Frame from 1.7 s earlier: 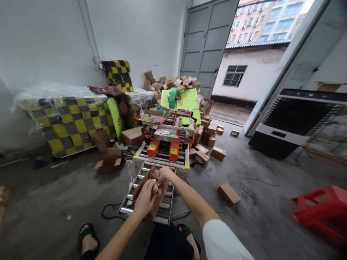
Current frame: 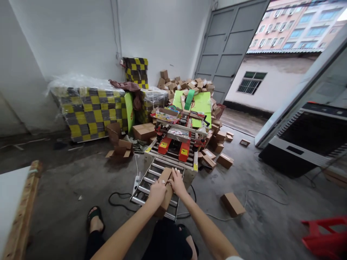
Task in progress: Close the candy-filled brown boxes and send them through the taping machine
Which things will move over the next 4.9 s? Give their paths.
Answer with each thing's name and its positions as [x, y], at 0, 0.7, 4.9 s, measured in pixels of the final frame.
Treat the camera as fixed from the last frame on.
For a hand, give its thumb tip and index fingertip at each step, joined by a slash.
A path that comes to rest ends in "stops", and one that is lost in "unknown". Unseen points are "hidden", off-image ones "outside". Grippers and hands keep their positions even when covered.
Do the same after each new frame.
right hand: [169, 180]/[170, 169] [157, 215]/[163, 183] [177, 164]/[175, 160]

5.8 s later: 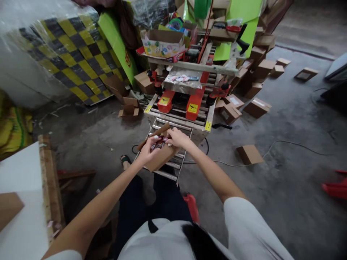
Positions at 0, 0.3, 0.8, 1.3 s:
brown candy-filled cardboard box: [159, 149] [160, 149] [161, 149] [173, 116]
left hand: [159, 147]/[159, 137] [160, 155]/[152, 135] [156, 158]/[158, 152] [172, 121]/[171, 120]
right hand: [166, 142]/[167, 137] [164, 141]/[162, 142] [168, 152]/[177, 140] [176, 110]/[184, 112]

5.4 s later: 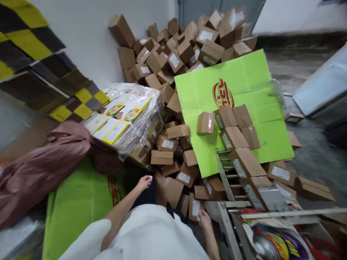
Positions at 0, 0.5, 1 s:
sealed brown box with white label: [178, 131] [173, 126] [168, 120]
left hand: [153, 177]/[152, 177] [167, 128]/[167, 130] [166, 120]/[165, 120]
right hand: [192, 204]/[191, 207] [184, 124]/[191, 128] [175, 128]/[178, 130]

